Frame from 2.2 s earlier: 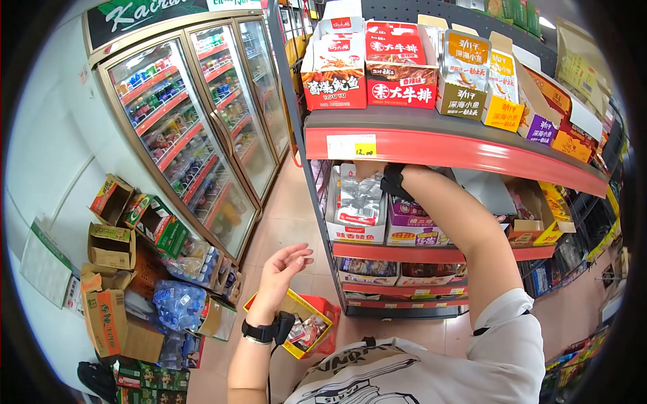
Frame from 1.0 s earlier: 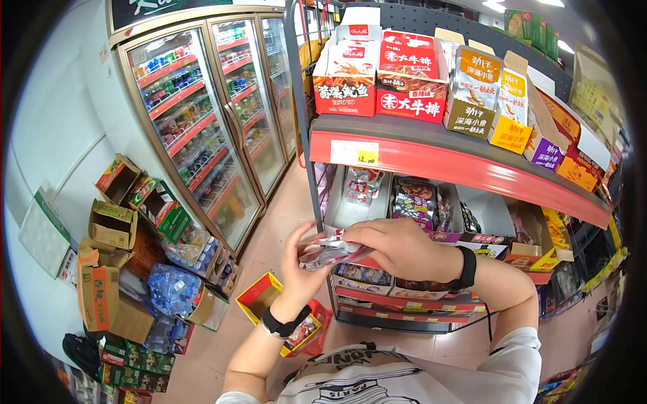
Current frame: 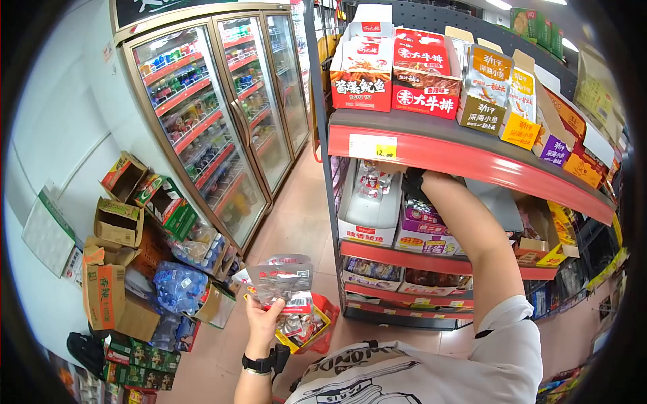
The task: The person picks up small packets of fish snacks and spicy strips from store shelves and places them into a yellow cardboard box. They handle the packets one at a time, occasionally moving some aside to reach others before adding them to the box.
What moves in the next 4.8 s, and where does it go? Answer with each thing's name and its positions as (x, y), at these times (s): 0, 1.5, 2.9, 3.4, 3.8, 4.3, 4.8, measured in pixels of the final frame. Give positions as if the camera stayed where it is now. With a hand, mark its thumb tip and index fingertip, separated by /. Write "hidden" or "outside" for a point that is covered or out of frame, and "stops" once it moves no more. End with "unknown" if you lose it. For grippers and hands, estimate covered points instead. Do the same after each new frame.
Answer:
bunch of silver and red fish snack packets: (281, 283) (251, 313) (292, 328) (292, 321) stops
red and white fish snack packet: hidden (291, 312) (314, 326) stops
left hand: (283, 300)/(266, 284) (241, 324)/(242, 315) (284, 332)/(278, 328) (284, 332)/(284, 327) (265, 338)/(267, 336) (263, 329)/(267, 326) (270, 341)/(270, 337)
right hand: (373, 165)/(370, 157) (287, 303)/(283, 304) (324, 318)/(325, 321) (363, 332)/(364, 334) (358, 307)/(360, 303) (384, 183)/(383, 162) (389, 158)/(387, 143)

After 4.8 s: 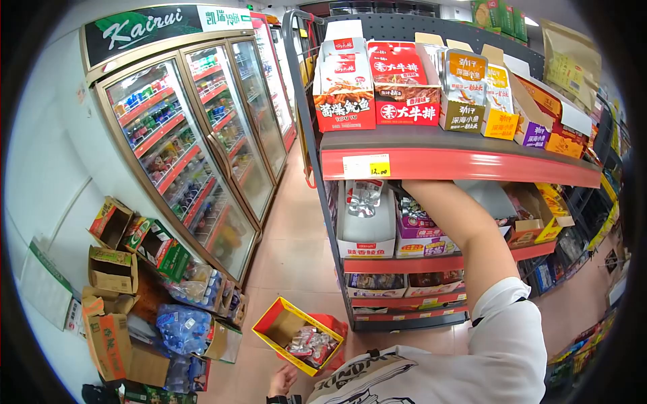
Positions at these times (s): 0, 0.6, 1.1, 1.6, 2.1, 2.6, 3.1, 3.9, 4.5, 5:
bunch of silver and red fish snack packets: (364, 197) (364, 196) (356, 235) (322, 329) (289, 349) (286, 355) (272, 350) (269, 371) (283, 372) (306, 351)
red and silver fish snack packet: hidden hidden (363, 191) (363, 191) (363, 191) (363, 191) (366, 201) (317, 341) (324, 346) (328, 346)
left hand: (287, 368)/(287, 365) (294, 368)/(293, 364) (323, 326)/(295, 296) (320, 332)/(311, 322) (282, 366)/(273, 357) (279, 370)/(272, 363) (266, 362)/(261, 355) (260, 375)/(262, 376) (273, 375)/(276, 377) (299, 358)/(301, 356)
right hand: (378, 172)/(374, 158) (371, 168)/(366, 157) (397, 231)/(392, 222) (363, 320)/(364, 299) (352, 174)/(351, 166) (348, 156)/(348, 149) (381, 184)/(376, 178) (322, 337)/(328, 336) (325, 343)/(326, 344) (384, 349)/(383, 349)

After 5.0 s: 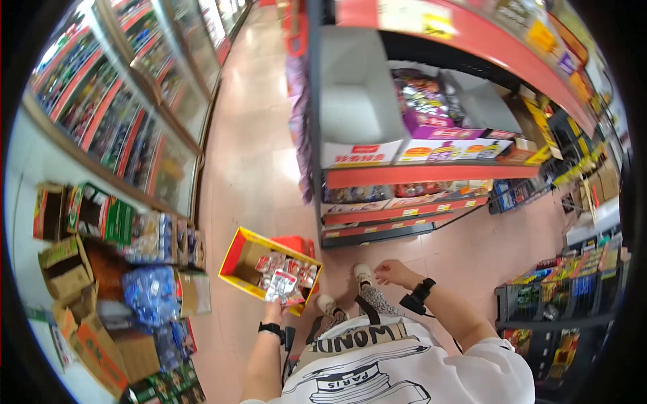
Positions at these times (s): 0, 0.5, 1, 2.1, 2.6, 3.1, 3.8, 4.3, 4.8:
purple and white spicy strip packets: (421, 99) (421, 99) (421, 99) (432, 100) (435, 95) (424, 91) (319, 204) (243, 253) (247, 291)
purple and silver spicy strip packets: hidden (452, 97) (452, 97) (452, 97) (452, 97) (452, 97) (439, 102) (465, 98) (516, 145)
left hand: (279, 297)/(281, 294) (282, 296)/(278, 293) (329, 232)/(325, 219) (447, 131)/(412, 84) (454, 106)/(427, 78) (448, 78)/(425, 70) (327, 230)/(317, 207) (238, 266)/(241, 259) (248, 297)/(251, 298)
right hand: (376, 274)/(374, 273) (408, 266)/(406, 263) (488, 191)/(484, 178) (473, 123)/(468, 106) (470, 126)/(465, 111) (470, 125)/(465, 107) (439, 103)/(442, 102) (478, 74)/(476, 63) (540, 159)/(535, 144)

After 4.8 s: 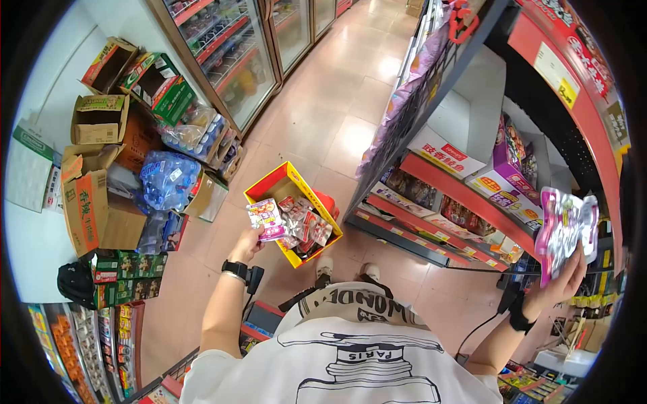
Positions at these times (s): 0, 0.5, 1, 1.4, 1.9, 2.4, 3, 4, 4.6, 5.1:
purple and white spicy strip packets: (266, 219) (282, 228) (288, 230) (294, 224) hidden hidden hidden hidden hidden hidden
purple and silver spicy strip packets: (564, 232) (339, 227) (308, 232) (313, 233) hidden hidden hidden hidden hidden hidden
purple and white spicy strip packet: (516, 149) (516, 149) (516, 149) (516, 149) (516, 149) (519, 152) (501, 136) (312, 229) (290, 229) (293, 227)
purple and white spicy strip packet: hidden hidden hidden hidden (551, 177) (547, 185) (536, 158) (466, 242) (313, 223) (314, 232)
left hand: (263, 225)/(265, 228) (284, 237)/(284, 236) (296, 253)/(293, 244) (298, 256)/(298, 251) (391, 212)/(396, 202) (533, 153)/(536, 137) (522, 146)/(521, 118) (306, 240)/(310, 232) (291, 245)/(290, 238) (297, 254)/(296, 247)
right hand: (576, 256)/(579, 241) (346, 223)/(345, 219) (317, 236)/(312, 233) (355, 248)/(351, 243) (523, 249)/(526, 232) (549, 182)/(550, 172) (530, 181)/(525, 179) (484, 248)/(481, 238) (318, 245)/(318, 236) (326, 247)/(323, 243)

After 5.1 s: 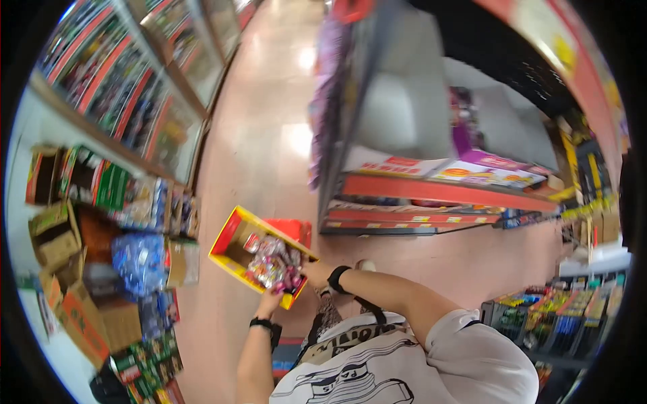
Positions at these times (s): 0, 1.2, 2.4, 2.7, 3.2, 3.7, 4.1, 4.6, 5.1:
purple and white spicy strip packet: (269, 269) (284, 271) (284, 271) (284, 271) (284, 271) hidden hidden hidden hidden
purple and white spicy strip packet: hidden (512, 130) (506, 118) (549, 159) (255, 301) (255, 294) (258, 290) (254, 265) (260, 252)
purple and white spicy strip packet: hidden (494, 117) (504, 114) (515, 117) (455, 254) (292, 270) (273, 262) (287, 265) (287, 265)
left hand: (283, 293)/(281, 287) (512, 136)/(509, 123) (496, 121)/(490, 107) (537, 163)/(527, 146) (244, 315)/(245, 308) (248, 303)/(249, 299) (252, 295)/(255, 292) (254, 271)/(255, 267) (266, 262)/(264, 254)
right hand: (307, 277)/(303, 274) (494, 148)/(490, 147) (505, 146)/(499, 150) (528, 134)/(525, 131) (499, 250)/(502, 243) (301, 265)/(301, 262) (279, 259)/(277, 256) (329, 259)/(326, 255) (410, 262)/(404, 242)

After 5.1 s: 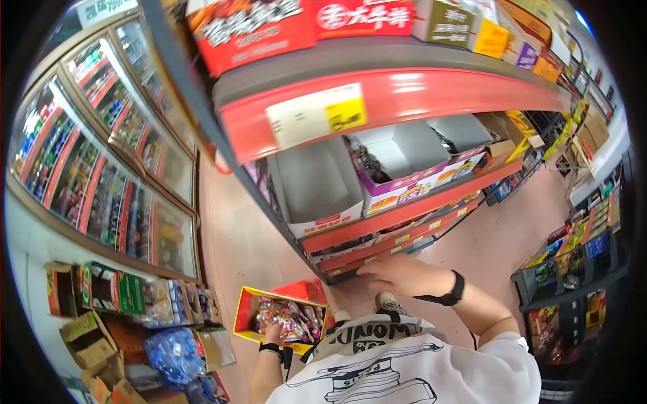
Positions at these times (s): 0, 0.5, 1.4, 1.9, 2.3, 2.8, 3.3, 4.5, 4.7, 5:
purple and white spicy strip packet: (275, 317) (294, 323) (294, 323) (294, 323) (294, 323) hidden hidden hidden hidden hidden
purple and white spicy strip packet: (362, 160) (362, 160) (362, 144) (360, 144) (381, 143) (318, 290) (273, 330) (283, 337) (286, 326) (290, 321)
purple and white spicy strip packet: (374, 168) (374, 168) (376, 141) (376, 139) (379, 137) (378, 143) (358, 235) (305, 319) stops
left hand: (283, 323)/(280, 318) (300, 289)/(301, 280) (375, 174)/(373, 172) (377, 178)/(370, 181) (392, 146)/(384, 139) (322, 329)/(317, 324) (272, 342)/(273, 342) (289, 347)/(288, 344) (299, 339)/(297, 333) (302, 337)/(290, 330)
right hand: (374, 285)/(363, 272) (395, 161)/(387, 154) (394, 170)/(397, 175) (392, 173)/(391, 177) (392, 162)/(398, 167) (405, 148)/(404, 143) (418, 222)/(406, 217) (319, 314)/(316, 313) (346, 301)/(341, 297) (381, 285)/(379, 277)

